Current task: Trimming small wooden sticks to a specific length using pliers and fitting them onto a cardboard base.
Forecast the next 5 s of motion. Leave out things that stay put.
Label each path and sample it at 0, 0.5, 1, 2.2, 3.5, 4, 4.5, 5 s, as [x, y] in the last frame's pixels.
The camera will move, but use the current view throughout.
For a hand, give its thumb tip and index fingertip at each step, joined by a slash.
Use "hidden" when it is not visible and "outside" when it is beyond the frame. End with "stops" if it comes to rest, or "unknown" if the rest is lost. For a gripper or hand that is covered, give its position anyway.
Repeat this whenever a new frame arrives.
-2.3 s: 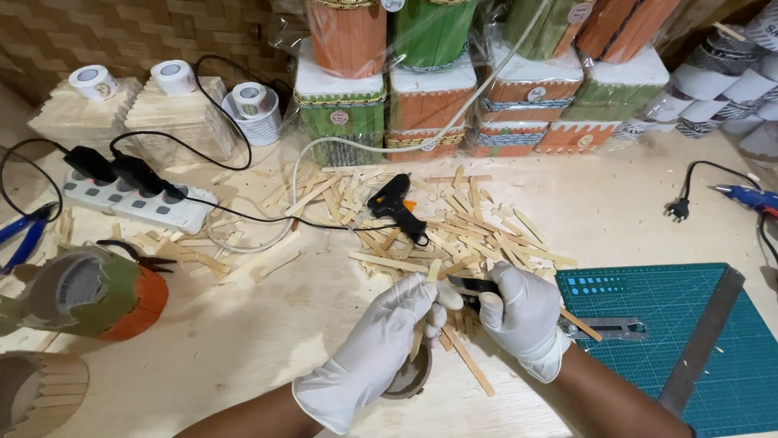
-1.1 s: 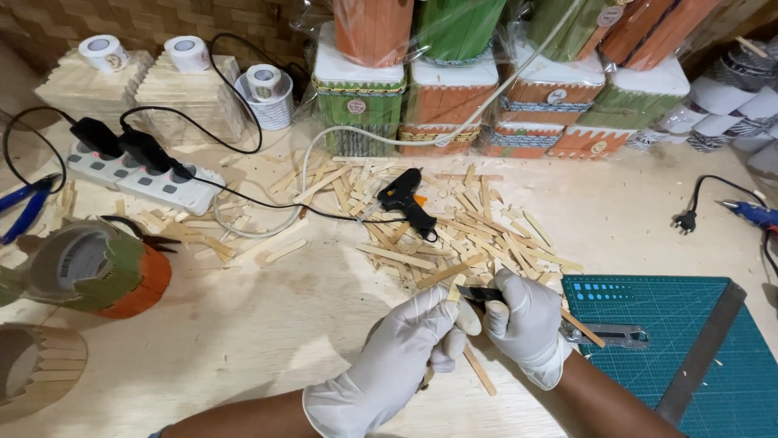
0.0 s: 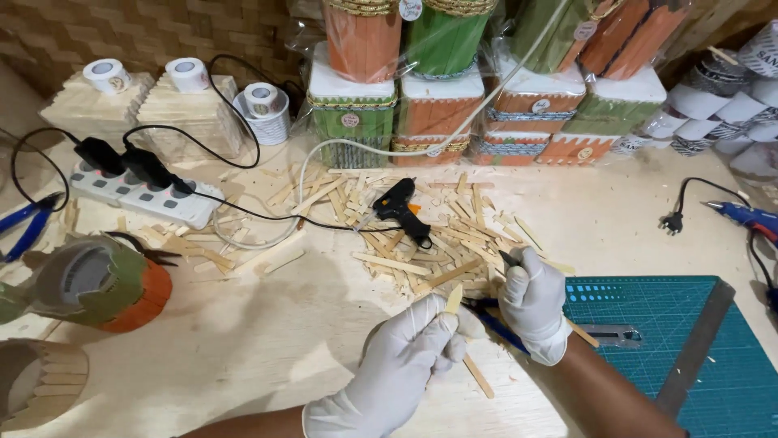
black and yellow utility knife: [513, 264] [493, 309] [491, 316] [489, 316] [544, 264] [496, 297] [485, 289] [489, 292]
pointed wooden craft stick: [447, 324] [451, 327] [448, 336] [445, 342] [447, 321] [433, 300] [424, 290] [426, 296]
left hand: [449, 317]/[468, 332] [452, 319]/[458, 347] [454, 322]/[457, 357] [450, 329]/[450, 365] [450, 323]/[456, 345] [440, 298]/[445, 308] [436, 286]/[440, 302] [438, 294]/[439, 309]
right hand: [521, 268]/[512, 266] [498, 315]/[492, 314] [495, 327]/[490, 315] [490, 327]/[489, 310] [505, 264]/[501, 263] [495, 304]/[492, 301] [479, 293]/[489, 284] [480, 295]/[494, 285]

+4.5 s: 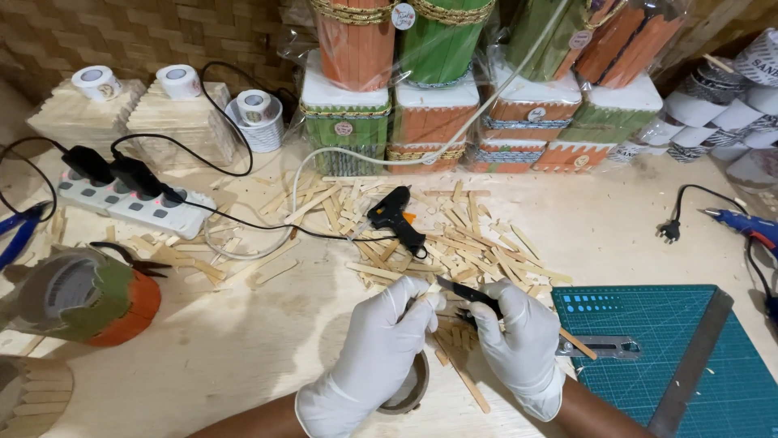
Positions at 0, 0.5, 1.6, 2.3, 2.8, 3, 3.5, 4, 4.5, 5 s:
black and yellow utility knife: [484, 299] [488, 302] [537, 292] [483, 313] [488, 316] [523, 260] [514, 303] [528, 293] [490, 313] [489, 313]
pointed wooden craft stick: [422, 302] [424, 308] [447, 333] [428, 322] [433, 329] [440, 340] [448, 332] [459, 328] [435, 312] [436, 319]
left hand: [434, 298]/[438, 314] [436, 306]/[437, 321] [450, 332]/[447, 354] [433, 313]/[439, 325] [437, 319]/[446, 344] [461, 347]/[456, 374] [450, 335]/[455, 354] [451, 331]/[457, 337] [438, 316]/[440, 321] [439, 320]/[448, 333]
right hand: [478, 303]/[489, 294] [480, 306]/[493, 296] [500, 296]/[493, 296] [478, 319]/[486, 317] [484, 322]/[498, 318] [531, 260]/[524, 273] [482, 311]/[466, 308] [484, 307]/[481, 307] [490, 321]/[492, 320] [486, 317]/[494, 316]

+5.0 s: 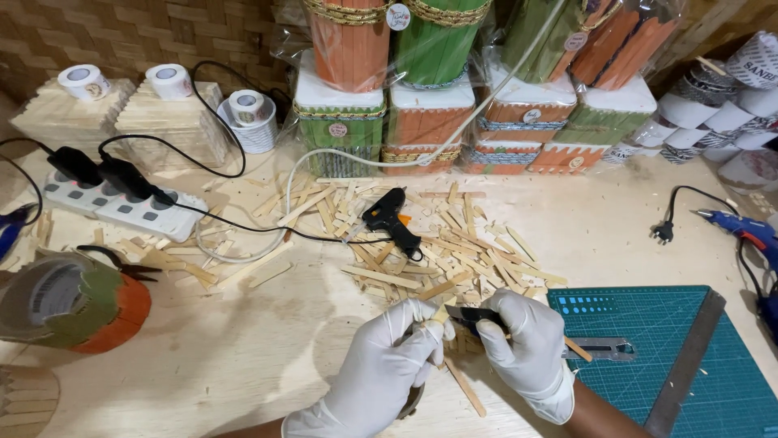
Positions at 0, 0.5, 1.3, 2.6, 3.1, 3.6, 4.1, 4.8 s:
black and yellow utility knife: [487, 316] [489, 319] [521, 310] [558, 290] [562, 306] stops
pointed wooden craft stick: [434, 322] [440, 340] [450, 340] outside outside [397, 251] [405, 252] [427, 278]
blue-handled cutting pliers: [492, 334] [492, 334] [492, 334] [492, 334] [492, 334] [496, 318] [478, 299] [459, 306]
left hand: [437, 324]/[446, 337] [437, 360]/[431, 357] [439, 353]/[458, 342] outside outside [384, 284]/[393, 278] [388, 274]/[395, 269] [399, 292]/[399, 280]
right hand: [485, 321]/[492, 319] [491, 326]/[500, 319] [474, 316]/[476, 322] [565, 309]/[569, 301] [484, 382]/[510, 317] [487, 344]/[515, 309] [478, 300]/[462, 278] [472, 321]/[460, 310]

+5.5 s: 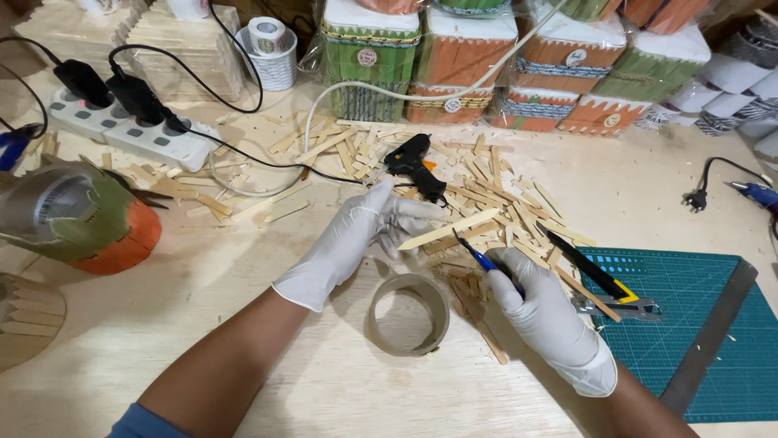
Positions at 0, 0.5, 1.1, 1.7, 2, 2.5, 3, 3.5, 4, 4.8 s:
pointed wooden craft stick: [449, 229] [452, 237] [488, 219] [470, 224] [470, 225] [476, 228] [480, 225] [479, 229] stops
blue-handled cutting pliers: [484, 262] [488, 270] [507, 255] [490, 262] [488, 261] [491, 263] [495, 263] [495, 267] stops
left hand: [388, 175]/[436, 212] [451, 228]/[453, 239] [472, 198]/[478, 216] [451, 228]/[456, 237] [446, 228]/[455, 233] [452, 232]/[463, 226] [451, 229]/[463, 220] [453, 232]/[466, 226] [455, 220]/[469, 232] [461, 243]/[465, 241]
right hand: [490, 272]/[484, 270] [489, 281]/[482, 266] [512, 269]/[505, 248] [497, 275]/[486, 263] [495, 276]/[478, 281] [500, 279]/[486, 256] [492, 279]/[493, 278] [495, 280]/[482, 276] [495, 280]/[498, 267] [492, 282]/[496, 268]

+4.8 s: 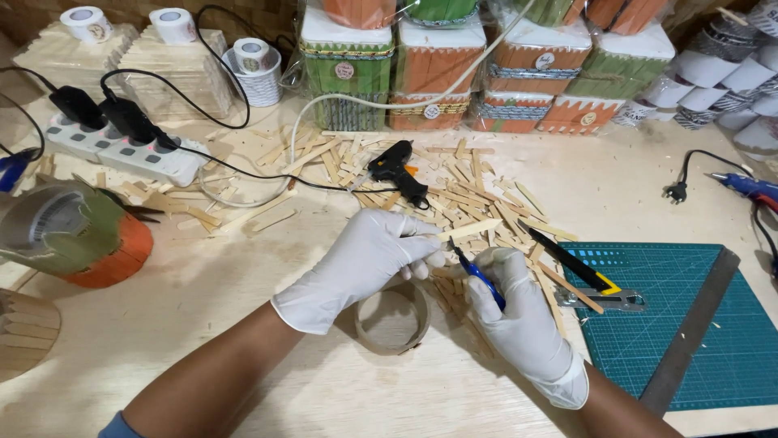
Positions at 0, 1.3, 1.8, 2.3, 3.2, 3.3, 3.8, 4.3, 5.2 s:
pointed wooden craft stick: [455, 234] [461, 238] [466, 242] [456, 234] [457, 236] [457, 236] [458, 240] [461, 247] [444, 256]
blue-handled cutting pliers: [474, 269] [477, 274] [479, 277] [475, 269] [475, 270] [476, 270] [478, 274] [482, 280] [523, 241]
left hand: [438, 243]/[444, 241] [443, 247]/[450, 244] [445, 252]/[454, 253] [442, 247]/[444, 236] [441, 247]/[451, 252] [440, 249]/[451, 253] [440, 250]/[449, 254] [446, 256]/[450, 271] [422, 270]/[426, 257]
right hand: [473, 280]/[477, 266] [472, 283]/[473, 288] [472, 281]/[483, 297] [464, 278]/[467, 265] [472, 281]/[475, 277] [472, 281]/[473, 266] [470, 281]/[460, 280] [469, 281]/[475, 293] [493, 250]/[495, 227]

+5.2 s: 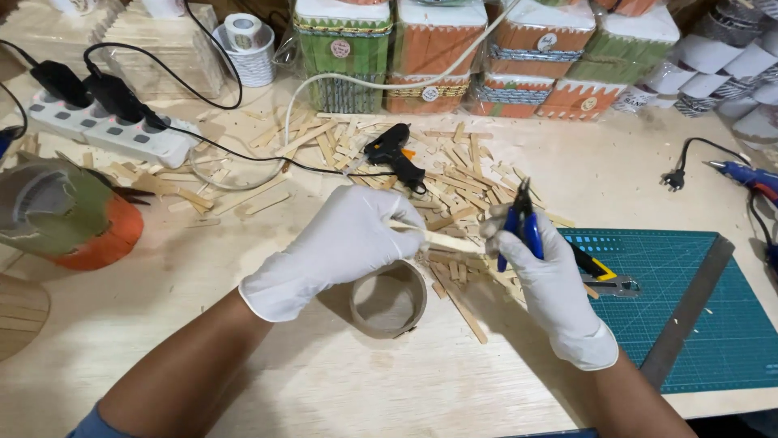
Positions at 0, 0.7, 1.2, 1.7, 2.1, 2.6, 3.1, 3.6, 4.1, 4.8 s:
pointed wooden craft stick: [440, 240] [454, 237] [462, 221] [431, 189] [463, 205] [460, 233] [459, 235] [459, 239] stops
blue-handled cutting pliers: [520, 225] [524, 239] [525, 238] [501, 250] [503, 257] [471, 270] [470, 270] [471, 273] [471, 272] [475, 278]
left hand: [418, 253]/[423, 240] [439, 196]/[415, 149] [475, 261]/[471, 248] [438, 223]/[458, 238] [444, 233]/[453, 255] [425, 243]/[402, 270] [414, 251]/[392, 266] [410, 258]/[402, 279] [428, 249]/[407, 273] [417, 266]/[405, 283]
right hand: [490, 233]/[492, 210] [483, 251]/[495, 231] [482, 247]/[495, 228] [517, 246]/[468, 245] [527, 253]/[468, 253] [475, 282]/[462, 288] [473, 288]/[463, 283] [472, 288]/[463, 287] [470, 284]/[462, 275] [469, 283]/[478, 295]

